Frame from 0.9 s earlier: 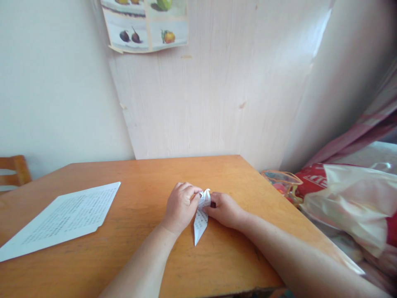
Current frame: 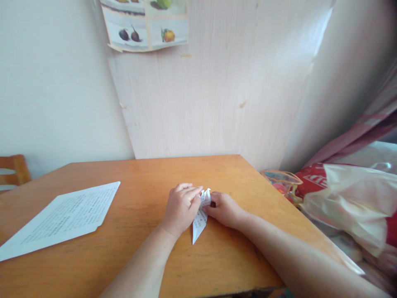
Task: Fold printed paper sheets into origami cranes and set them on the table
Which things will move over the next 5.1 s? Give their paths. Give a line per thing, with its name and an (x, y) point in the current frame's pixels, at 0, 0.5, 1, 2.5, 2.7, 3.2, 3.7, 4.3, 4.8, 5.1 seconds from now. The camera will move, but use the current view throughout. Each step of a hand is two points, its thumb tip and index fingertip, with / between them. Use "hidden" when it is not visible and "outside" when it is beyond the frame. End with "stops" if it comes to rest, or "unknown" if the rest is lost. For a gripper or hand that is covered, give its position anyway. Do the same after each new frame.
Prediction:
printed paper origami crane: (201, 214) (201, 213) (201, 213) (205, 213) (205, 213) (205, 213) (207, 213) stops
left hand: (197, 195)/(205, 189) (195, 192)/(202, 186) (201, 192)/(203, 188) (205, 198)/(205, 197) (204, 199)/(206, 196) (203, 195)/(206, 196) (206, 199)/(206, 199) (206, 199)/(207, 201) (200, 193)/(206, 196) (203, 200)/(203, 197)
right hand: (208, 209)/(210, 212) (208, 209)/(210, 211) (208, 209)/(210, 211) (208, 201)/(204, 200) (209, 202)/(204, 202) (210, 202)/(204, 203) (211, 197)/(213, 205) (208, 200)/(211, 208) (212, 196)/(214, 208) (216, 195)/(216, 197)

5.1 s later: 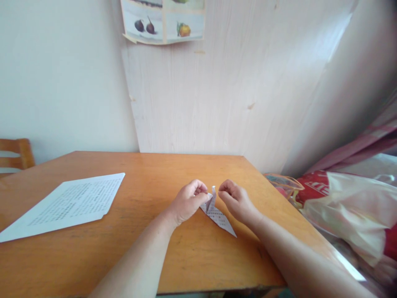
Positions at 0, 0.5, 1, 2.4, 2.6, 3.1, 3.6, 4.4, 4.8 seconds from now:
printed paper origami crane: (215, 212) (208, 210) (207, 209) (206, 209) (206, 209) (206, 209) (206, 209) (205, 212) (204, 213)
left hand: (209, 197)/(209, 194) (207, 204)/(208, 197) (204, 187)/(201, 194) (211, 200)/(209, 197) (211, 199)/(209, 197) (212, 193)/(210, 190) (212, 193)/(209, 192) (208, 190)/(207, 195) (208, 191)/(207, 196)
right hand: (222, 193)/(221, 195) (215, 205)/(215, 203) (214, 205)/(215, 206) (213, 198)/(214, 201) (213, 198)/(215, 202) (213, 197)/(217, 203) (213, 197)/(217, 202) (209, 197)/(211, 196) (209, 197)/(210, 196)

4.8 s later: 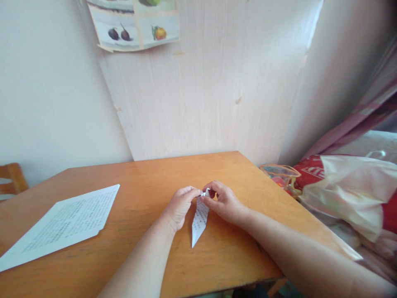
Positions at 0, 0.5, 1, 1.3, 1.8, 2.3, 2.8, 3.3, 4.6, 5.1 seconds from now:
left hand: (202, 192)/(201, 197) (201, 194)/(200, 200) (201, 194)/(199, 201) (200, 194)/(198, 201) (200, 194)/(200, 199) (201, 195)/(199, 201) (200, 195)/(199, 200) (197, 190)/(201, 196) (194, 193)/(196, 194) (203, 206)/(204, 198)
right hand: (204, 198)/(205, 196) (204, 199)/(204, 197) (203, 198)/(204, 198) (203, 198)/(204, 199) (202, 198)/(204, 199) (202, 198)/(204, 199) (202, 197)/(205, 199) (202, 202)/(205, 196) (208, 208)/(210, 205) (210, 203)/(213, 199)

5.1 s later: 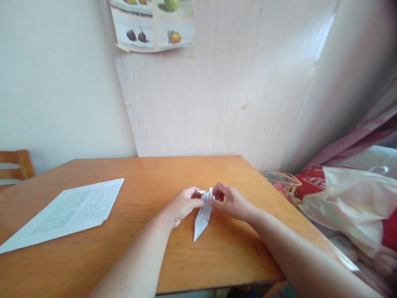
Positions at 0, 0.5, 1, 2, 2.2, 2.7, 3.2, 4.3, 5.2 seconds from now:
printed paper origami crane: (204, 211) (205, 211) (205, 209) (205, 209) (210, 196) (229, 177) (235, 168) stops
left hand: (204, 206)/(206, 198) (208, 201)/(204, 199) (208, 198)/(205, 197) (201, 210)/(205, 197) (193, 196)/(192, 189) (194, 196)/(195, 195) stops
right hand: (212, 203)/(214, 199) (214, 197)/(214, 200) (213, 200)/(213, 199) (213, 208)/(213, 207) (217, 196)/(221, 199) (235, 176)/(237, 178) (235, 166)/(236, 163) (237, 169)/(239, 171) (235, 170)/(239, 171)

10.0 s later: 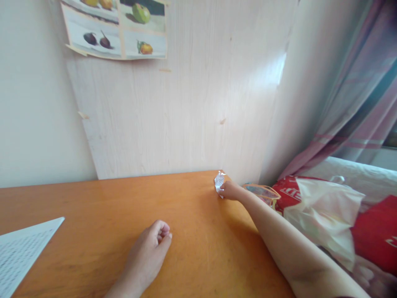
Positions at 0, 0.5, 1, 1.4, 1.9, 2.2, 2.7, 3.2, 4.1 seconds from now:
left hand: (170, 232)/(169, 236) (170, 232)/(169, 236) (170, 233)/(169, 236) (170, 233)/(169, 235) (169, 232)/(169, 235) (168, 232)/(168, 233) (168, 233)/(169, 232) (161, 230)/(163, 227) outside

